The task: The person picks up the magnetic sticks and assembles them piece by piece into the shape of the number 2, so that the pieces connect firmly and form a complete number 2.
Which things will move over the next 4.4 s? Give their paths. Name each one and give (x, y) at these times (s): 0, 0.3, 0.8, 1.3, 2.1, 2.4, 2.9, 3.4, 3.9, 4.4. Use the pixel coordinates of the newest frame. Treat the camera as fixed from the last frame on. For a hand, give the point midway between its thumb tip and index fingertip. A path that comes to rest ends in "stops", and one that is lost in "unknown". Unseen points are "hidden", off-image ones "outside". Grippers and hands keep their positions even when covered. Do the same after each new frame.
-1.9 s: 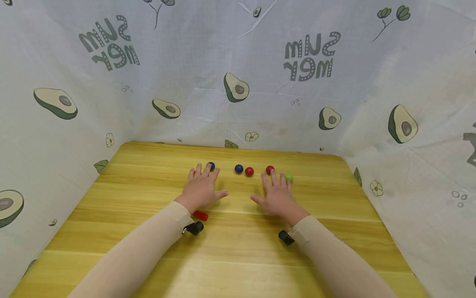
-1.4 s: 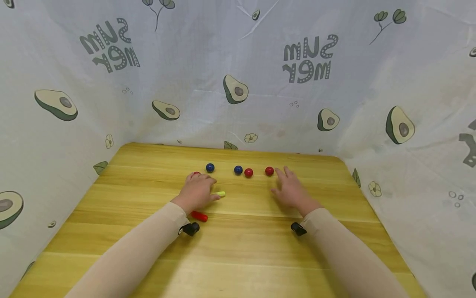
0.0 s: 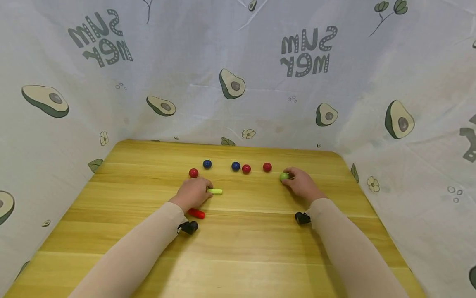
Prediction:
green magnetic ball: (284, 177) (282, 179) (281, 180) (273, 180) (265, 182) (264, 182) (261, 183) (258, 182) stops
yellow-green magnetic stick: (215, 191) (215, 190) (218, 187) (222, 185) (233, 182) (236, 182) (240, 181) (243, 181) stops
left hand: (221, 194) (220, 193) (223, 189) (228, 188) (239, 184) (242, 183) (246, 182) (250, 182) stops
right hand: (292, 176) (290, 178) (288, 180) (281, 181) (272, 183) (271, 183) (268, 183) (265, 185) stops

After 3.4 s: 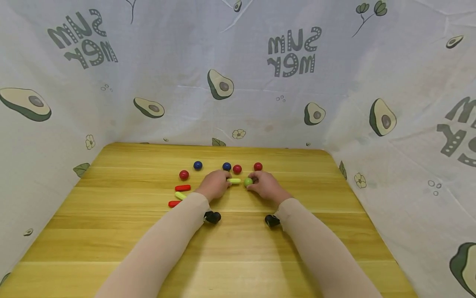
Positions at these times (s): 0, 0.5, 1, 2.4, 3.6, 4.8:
left hand: (240, 182) (242, 183) (242, 183) (203, 170) (193, 175) (194, 175)

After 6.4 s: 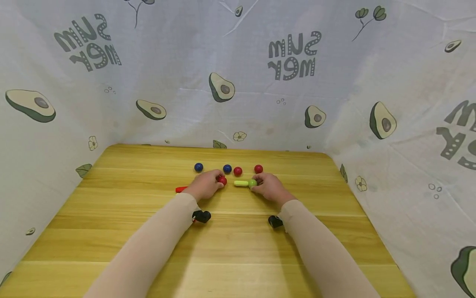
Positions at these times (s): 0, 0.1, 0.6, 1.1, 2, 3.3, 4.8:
left hand: (232, 182) (234, 182) (240, 184) (240, 183) (238, 182) (215, 182) (192, 189)

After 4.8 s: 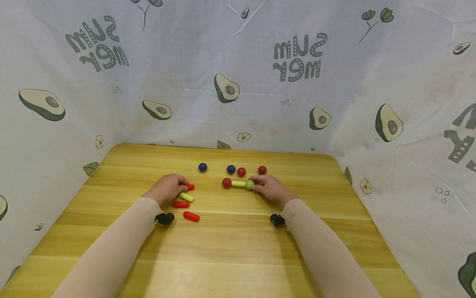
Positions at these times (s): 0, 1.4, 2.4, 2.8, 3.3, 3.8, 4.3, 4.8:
red magnetic stick: (188, 187) (199, 185) (226, 190) (237, 193) (246, 193) stops
left hand: (196, 189) (207, 186) (234, 192) (246, 195) (255, 196) stops

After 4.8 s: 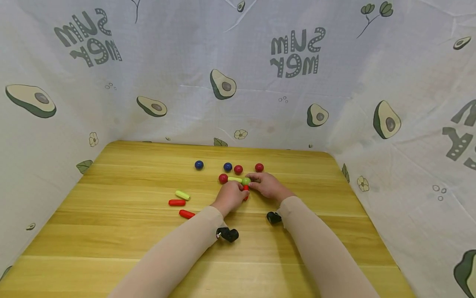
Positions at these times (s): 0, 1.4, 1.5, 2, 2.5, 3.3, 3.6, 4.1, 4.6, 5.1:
blue magnetic ball: (199, 165) (199, 165) (199, 165) (199, 165) (199, 165) (197, 166) (197, 167) (196, 169) (198, 181) (209, 191)
left hand: (255, 194) (236, 181) (233, 179) (215, 164) (211, 163) (208, 167) (207, 168) (207, 170) (211, 182) (220, 192)

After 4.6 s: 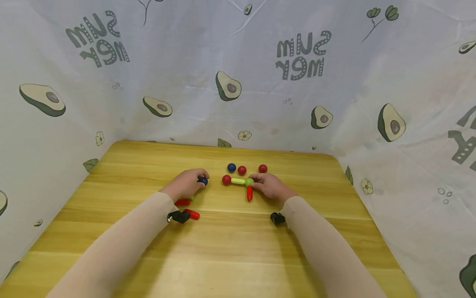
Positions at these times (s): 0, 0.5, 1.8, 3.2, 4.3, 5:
blue magnetic ball: (203, 181) (214, 192) (238, 204) (241, 203) stops
left hand: (215, 182) (225, 192) (249, 207) (252, 205) (252, 205) (246, 202)

